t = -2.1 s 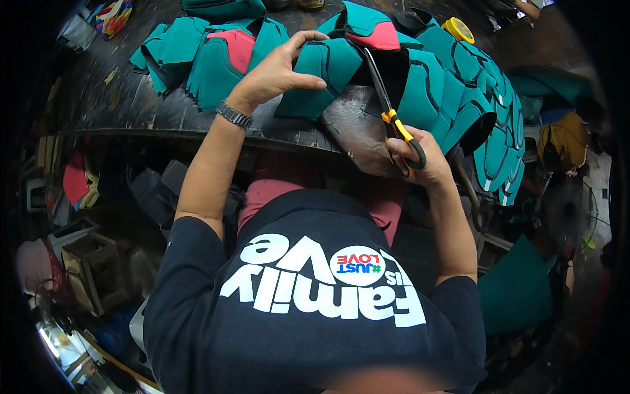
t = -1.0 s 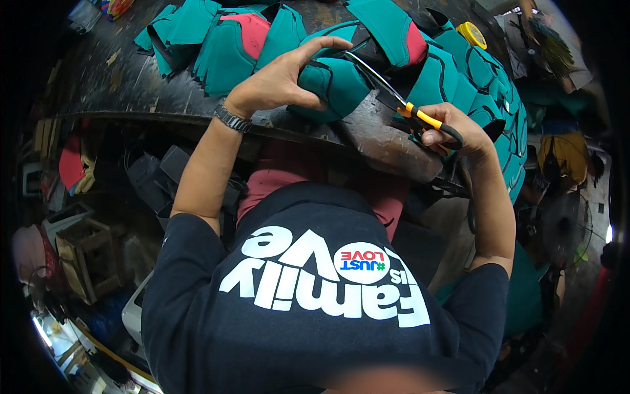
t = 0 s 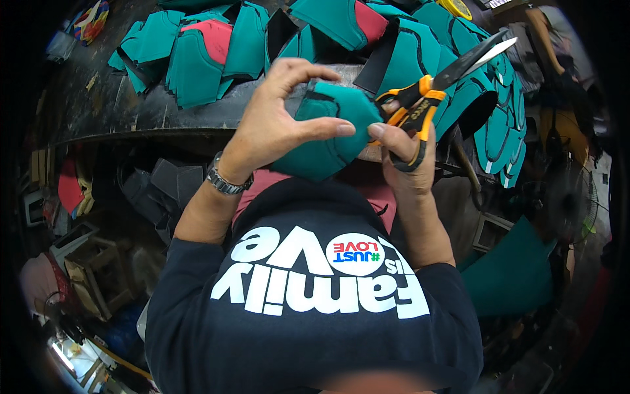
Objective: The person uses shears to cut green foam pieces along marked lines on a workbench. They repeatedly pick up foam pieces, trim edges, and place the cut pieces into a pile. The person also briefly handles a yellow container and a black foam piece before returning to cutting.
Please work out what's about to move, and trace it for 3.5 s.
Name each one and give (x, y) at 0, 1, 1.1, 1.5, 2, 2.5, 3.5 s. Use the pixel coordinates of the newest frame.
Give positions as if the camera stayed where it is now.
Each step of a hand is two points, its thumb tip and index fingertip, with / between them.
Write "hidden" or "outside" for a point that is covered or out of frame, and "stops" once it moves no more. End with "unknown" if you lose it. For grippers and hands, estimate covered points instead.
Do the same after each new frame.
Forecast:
yellow and black shears: (428, 89) (364, 177) (366, 176) (366, 175) (364, 179) (367, 155) (387, 91)
green foam piece with black stripe: (328, 133) (299, 161) (298, 161) (296, 161) (297, 163) (214, 46) (243, 14)
green foam piece with black stripe: (295, 43) (295, 43) (295, 43) (295, 43) (295, 43) (295, 43) (263, 46)
left hand: (333, 118)/(332, 80) (318, 145)/(324, 137) (317, 144)/(322, 137) (313, 141)/(320, 136) (316, 144)/(320, 138) (227, 13)/outside (271, 64)/(264, 34)
right hand: (376, 128)/(392, 103) (368, 213)/(363, 197) (368, 211)/(365, 194) (364, 212)/(373, 196) (360, 213)/(379, 202) (358, 187)/(368, 177) (396, 102)/(381, 118)

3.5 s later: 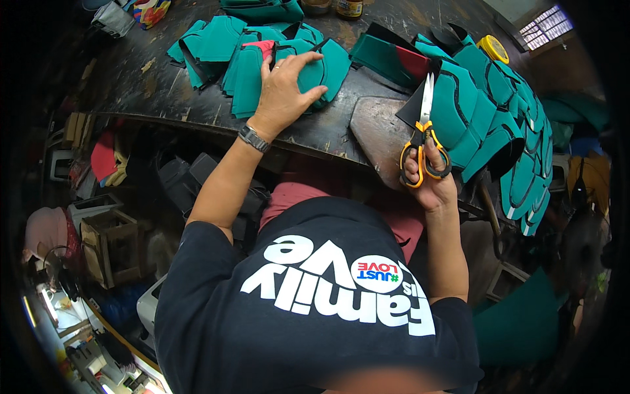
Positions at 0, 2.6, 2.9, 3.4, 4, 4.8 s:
green foam piece with black stripe: (320, 71) (280, 83) stops
green and pink foam piece: (392, 58) (404, 77) (389, 78) (385, 77) (382, 78) (364, 153)
left hand: (323, 87)/(320, 59) (406, 77)/(406, 65) (392, 78)/(394, 67) (382, 88)/(387, 79) (379, 95)/(386, 85) (372, 157)/(366, 122)
right hand: (430, 140)/(415, 153) (436, 138)/(429, 149) (430, 146)/(427, 157) (423, 150)/(424, 159) (424, 146)/(423, 152) (393, 162)/(408, 139)

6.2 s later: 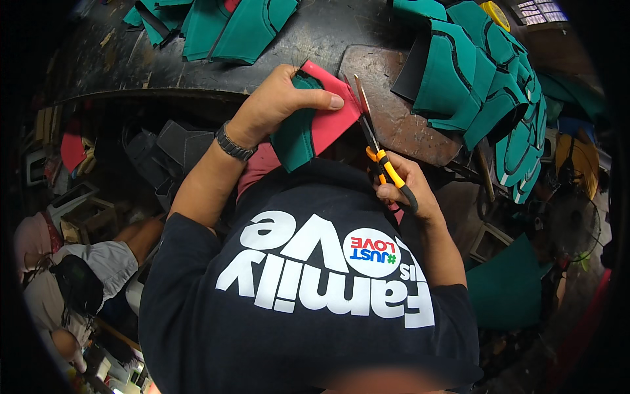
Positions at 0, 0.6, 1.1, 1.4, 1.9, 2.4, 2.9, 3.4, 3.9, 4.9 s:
yellow and black shears: (379, 155) (378, 157) (377, 157) (375, 153) (387, 126) (422, 102) (446, 94) (414, 100) (409, 92) (383, 151)
green and pink foam piece: (315, 118) (312, 120) (314, 120) (318, 117) outside (333, 6) stops
green foam piece with black stripe: (419, 10) (419, 10) (419, 10) (419, 10) (419, 10) (419, 10) (426, 15) (401, 16) (378, 43) (333, 107)
left hand: (338, 105)/(336, 95) (338, 106)/(335, 100) (339, 106)/(336, 100) (343, 104)/(337, 95) outside (319, 3)/outside (410, 22)/(424, 4) (403, 8)/outside (387, 18)/outside (354, 91)/(357, 81)
right hand: (371, 193)/(378, 176) (368, 194)/(376, 176) (366, 193)/(384, 183) (365, 188)/(388, 181) (374, 155)/(378, 150) (424, 123)/(403, 132) (453, 108)/(431, 113) (426, 129)/(394, 127) (412, 118)/(392, 125) (379, 189)/(369, 165)

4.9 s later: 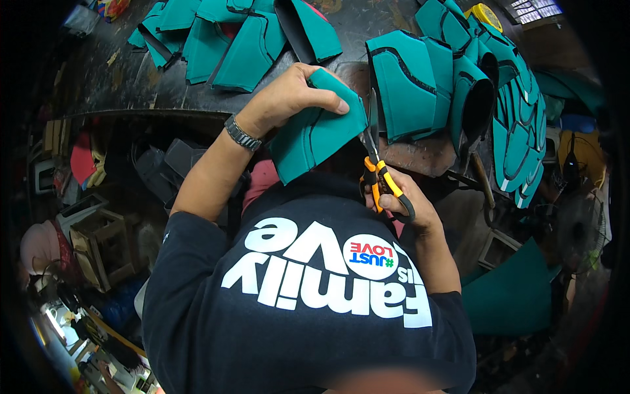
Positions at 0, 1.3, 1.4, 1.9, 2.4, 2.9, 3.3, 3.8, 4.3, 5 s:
yellow and black shears: (376, 164) (377, 167) (384, 157) (391, 145) (426, 115) (426, 114) (417, 107) (408, 97) (389, 153) (382, 178)
green foam piece with black stripe: (317, 128) (318, 132) (308, 118) (244, 31) (265, 60) stops
green foam piece with black stripe: (403, 83) (403, 83) (403, 83) (403, 83) (403, 83) (384, 81) (373, 84) (365, 90) (332, 137) (319, 155)
left hand: (343, 109)/(347, 98) (342, 109)/(344, 96) (334, 87)/(337, 66) (300, 43)/(298, 3) (349, 40)/(339, 13) (377, 60)/(375, 40) (364, 54)/(360, 40) (363, 60)/(361, 50) (350, 98)/(354, 94) (353, 130)/(349, 122)
right hand: (372, 202)/(364, 179) (366, 197)/(377, 190) (369, 188)/(380, 183) (379, 173)/(379, 167) (434, 131)/(418, 140) (436, 128)/(420, 140) (426, 121)/(412, 134) (423, 111)/(411, 127) (395, 183)/(382, 178) (383, 215)/(376, 197)

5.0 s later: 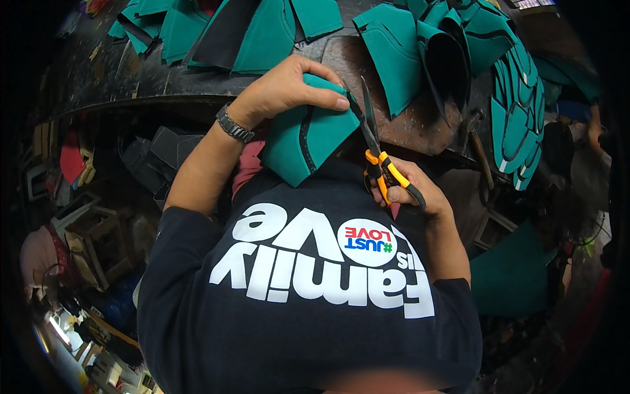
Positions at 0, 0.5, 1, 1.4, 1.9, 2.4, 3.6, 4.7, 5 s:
yellow and black shears: (377, 157) (376, 151) (376, 153) (376, 157) (376, 157) (378, 161) (381, 148) (383, 138) (381, 140)
green foam piece with black stripe: (308, 133) (308, 134) (308, 134) (309, 135) (310, 136) (308, 136) (296, 127) (192, 84) outside
left hand: (345, 106)/(341, 98) (346, 105)/(339, 102) (346, 110)/(341, 104) (347, 112)/(339, 103) (348, 115)/(342, 105) (345, 115)/(340, 105) (292, 74)/(316, 79) outside outside
right hand: (380, 197)/(371, 177) (370, 191)/(375, 172) (373, 195)/(374, 173) (367, 195)/(379, 176) (377, 198)/(372, 174) (369, 200)/(384, 181) (368, 181)/(380, 173) (378, 161)/(377, 170) (374, 166)/(373, 170)

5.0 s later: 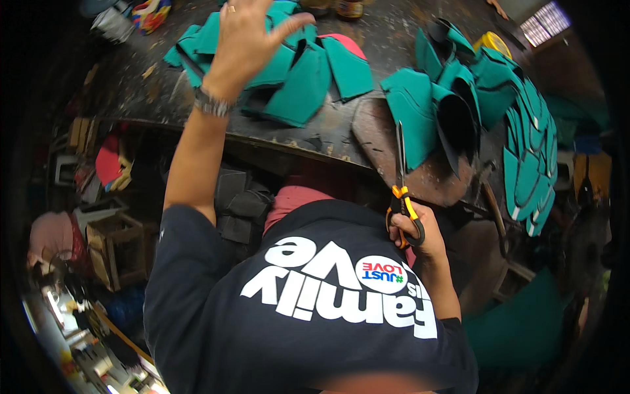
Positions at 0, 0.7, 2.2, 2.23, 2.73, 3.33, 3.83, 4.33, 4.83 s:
yellow and black shears: (401, 192) (427, 155) (402, 197) (402, 198) (400, 200) stops
green foam piece with black stripe: (271, 54) (273, 71) stops
green foam piece with black stripe: (413, 112) (413, 112) (351, 169) (349, 170) (342, 181) stops
left hand: (309, 30)/outside (362, 92)/(363, 66) (377, 155)/(375, 140) (376, 159)/(374, 144) (370, 162)/(371, 155) stops
right hand: (393, 215)/(393, 218) (430, 171)/(418, 186) (403, 227)/(393, 223) (402, 230)/(393, 224) unknown

